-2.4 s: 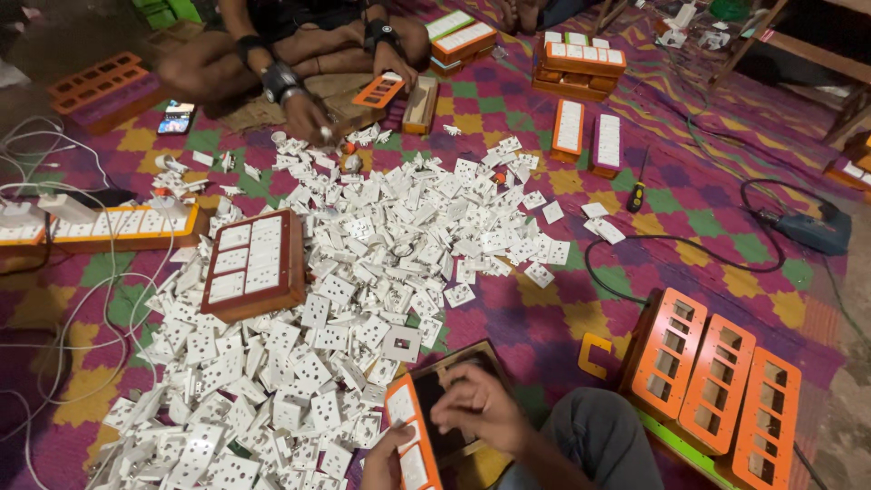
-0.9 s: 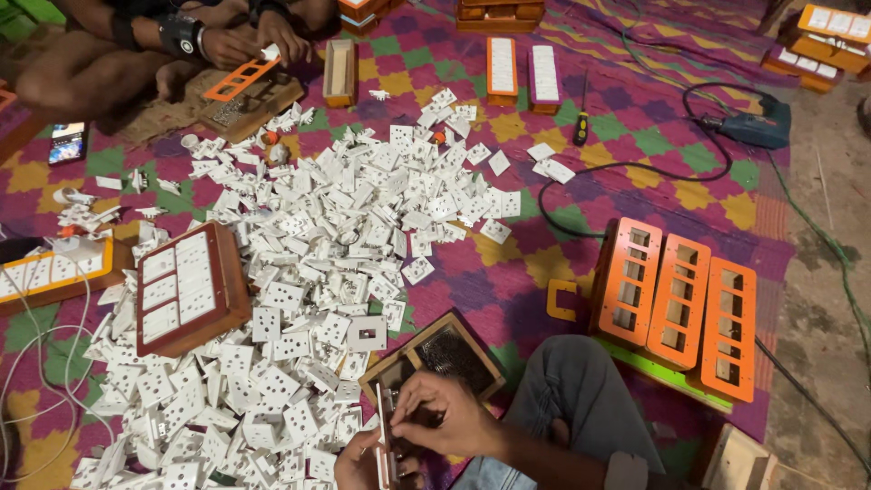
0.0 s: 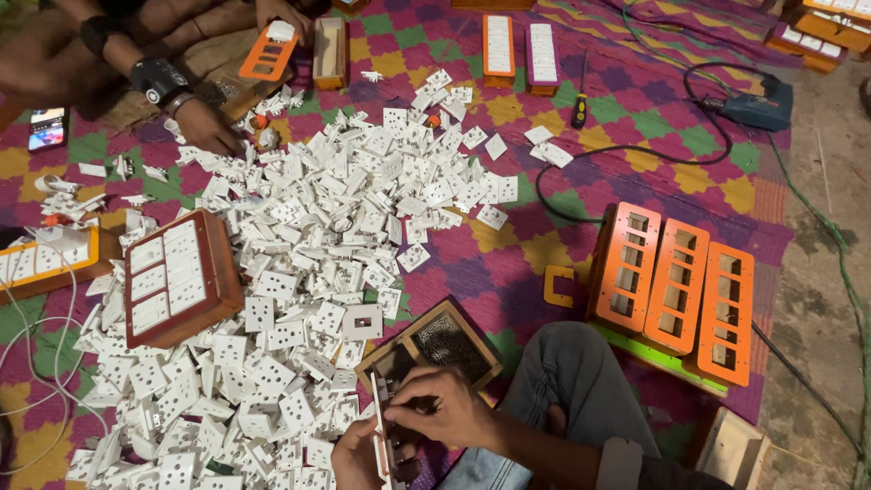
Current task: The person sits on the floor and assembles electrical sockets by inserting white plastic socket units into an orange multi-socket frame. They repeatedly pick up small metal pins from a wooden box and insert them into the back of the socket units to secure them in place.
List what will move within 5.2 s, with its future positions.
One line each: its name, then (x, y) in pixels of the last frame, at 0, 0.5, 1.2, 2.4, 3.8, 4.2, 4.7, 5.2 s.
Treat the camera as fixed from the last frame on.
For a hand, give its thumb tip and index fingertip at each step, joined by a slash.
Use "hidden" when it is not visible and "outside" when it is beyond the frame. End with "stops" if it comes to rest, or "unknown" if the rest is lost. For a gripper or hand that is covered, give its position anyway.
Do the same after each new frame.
orange frame with white sockets and switches: (382, 436) (385, 457) (380, 456) (381, 458) (372, 453) (370, 455) (393, 431) (383, 422)
left hand: (374, 413)/(401, 413) (367, 420)/(393, 414) (358, 410)/(380, 411) (361, 418)/(378, 416) (343, 423)/(360, 413) (342, 425)/(358, 416) (379, 413)/(369, 405) (386, 415)/(356, 404)
right hand: (393, 415)/(395, 405) (403, 409)/(400, 401) (391, 405)/(377, 397) (393, 411)/(381, 400) (447, 368)/(437, 354) (444, 337)/(442, 336) (434, 345)/(430, 352) (402, 388)/(400, 381)

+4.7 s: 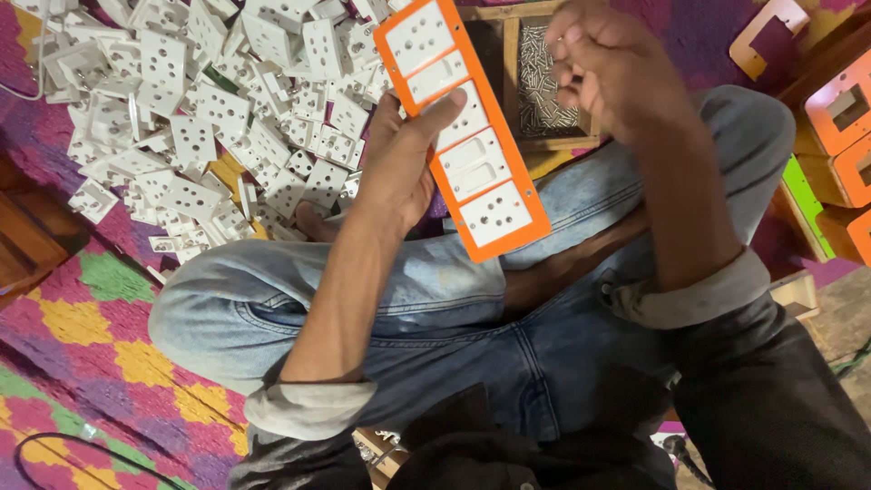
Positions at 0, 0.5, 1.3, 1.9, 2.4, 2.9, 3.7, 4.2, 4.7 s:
orange frame with white sockets and switches: (461, 129) (451, 112) (453, 111) (449, 113) (437, 124) (439, 114) (442, 90) (424, 113) (442, 106)
left hand: (457, 96)/(439, 78) (461, 104)/(421, 69) (459, 98)/(422, 66) (452, 87)/(422, 71) (432, 105)/(416, 74) (430, 74)/(425, 48) (439, 59)/(432, 43) (400, 55)/(401, 36) (431, 69)/(449, 66)
right hand: (570, 34)/(558, 43) (503, 76)/(505, 64) (478, 100)/(492, 90) (579, 59)/(588, 43) (565, 99)/(565, 80) (587, 102)/(594, 93) (572, 95)/(595, 66) (590, 59)/(594, 38) (556, 119)/(566, 103)

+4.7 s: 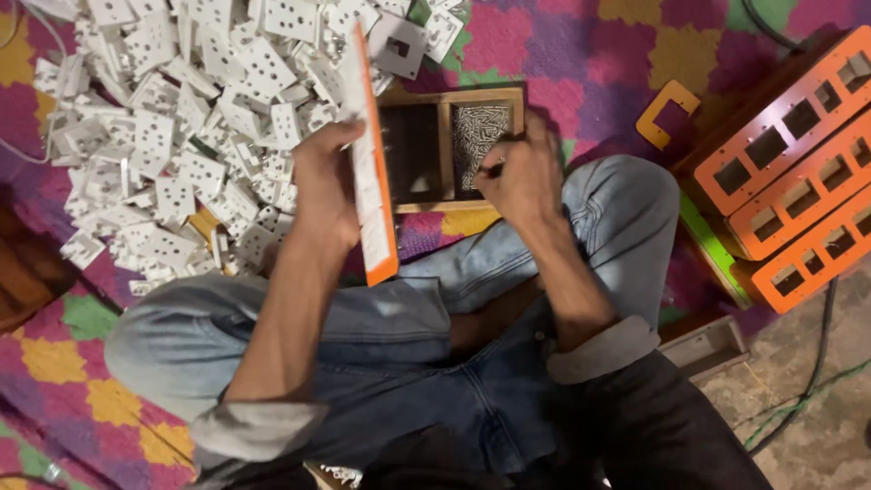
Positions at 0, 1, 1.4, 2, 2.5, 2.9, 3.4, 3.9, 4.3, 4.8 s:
orange frame with white sockets and switches: (369, 157) (450, 197) (462, 195) (468, 154) (451, 172) (453, 193) (427, 202) (423, 204) (424, 203) (434, 210)
left hand: (357, 127)/(375, 126) (453, 136)/(489, 150) (452, 138)/(484, 160) (449, 165)/(487, 159) (434, 181)/(473, 176) (436, 172)/(457, 171) (409, 163)/(431, 159) (404, 173)/(432, 156) (409, 171)/(429, 167) (416, 174)/(438, 157)
right hand: (481, 175)/(486, 161) (487, 167)/(481, 157) (494, 163)/(492, 147) (496, 179)/(495, 171) (472, 162)/(466, 159) (463, 151)/(465, 132) (434, 167)/(435, 146) (425, 167)/(427, 151) (431, 176)/(434, 159) (439, 188)/(442, 176)

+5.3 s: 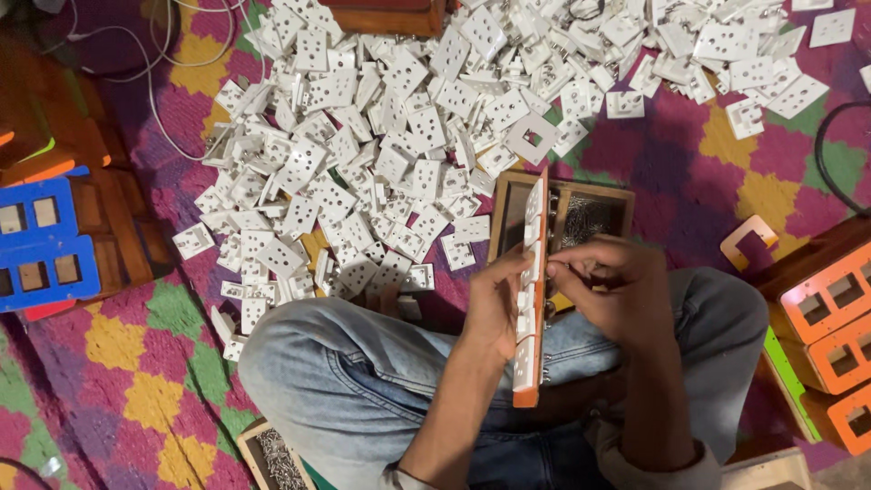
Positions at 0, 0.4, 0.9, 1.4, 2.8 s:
orange frame with white sockets and switches: (532, 286) (542, 274) stops
left hand: (527, 253)/(547, 240) (532, 245)/(557, 232) (535, 247)/(569, 244) (529, 246)/(559, 242) (526, 251)/(552, 247)
right hand: (551, 268)/(554, 261) (562, 265)/(568, 260) (569, 260)/(563, 256) (562, 258)/(569, 253) (567, 249)/(563, 240)

